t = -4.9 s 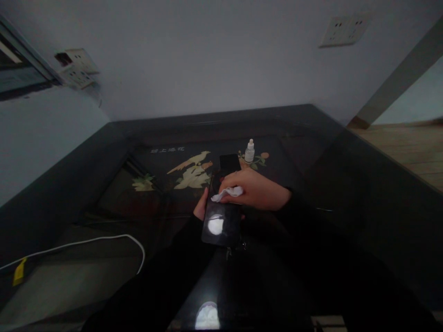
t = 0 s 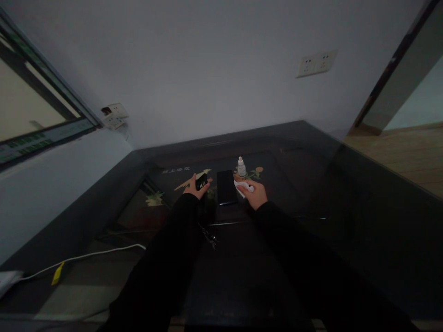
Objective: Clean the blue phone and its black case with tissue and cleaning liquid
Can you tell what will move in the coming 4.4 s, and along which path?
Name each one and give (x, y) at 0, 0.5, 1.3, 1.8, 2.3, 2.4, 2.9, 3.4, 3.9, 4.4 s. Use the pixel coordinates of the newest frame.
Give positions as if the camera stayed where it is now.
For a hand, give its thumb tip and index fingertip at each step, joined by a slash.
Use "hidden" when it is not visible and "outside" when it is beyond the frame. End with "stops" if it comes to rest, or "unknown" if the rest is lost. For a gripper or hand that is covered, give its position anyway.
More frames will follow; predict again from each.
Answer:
white tissue: (244, 187) (242, 187) (239, 185) (242, 185) (245, 184) (249, 181) (238, 180) (227, 186) stops
blue phone: (226, 187) (226, 187) (226, 187) (229, 191) (219, 197) (216, 205) (222, 212) stops
left hand: (209, 185)/(195, 174) (216, 185)/(201, 173) (222, 181)/(216, 176) (231, 189)/(225, 181) (218, 202)/(213, 185) (214, 208)/(210, 189) (210, 201)/(218, 193) (210, 201)/(220, 196) stops
right hand: (238, 186)/(237, 185) (237, 185)/(236, 185) (234, 184)/(234, 184) (237, 184)/(237, 183) (239, 181)/(239, 180) (243, 179)/(242, 179) (232, 180)/(232, 180) (224, 186)/(218, 183) (225, 188)/(215, 183) (227, 191)/(217, 185)

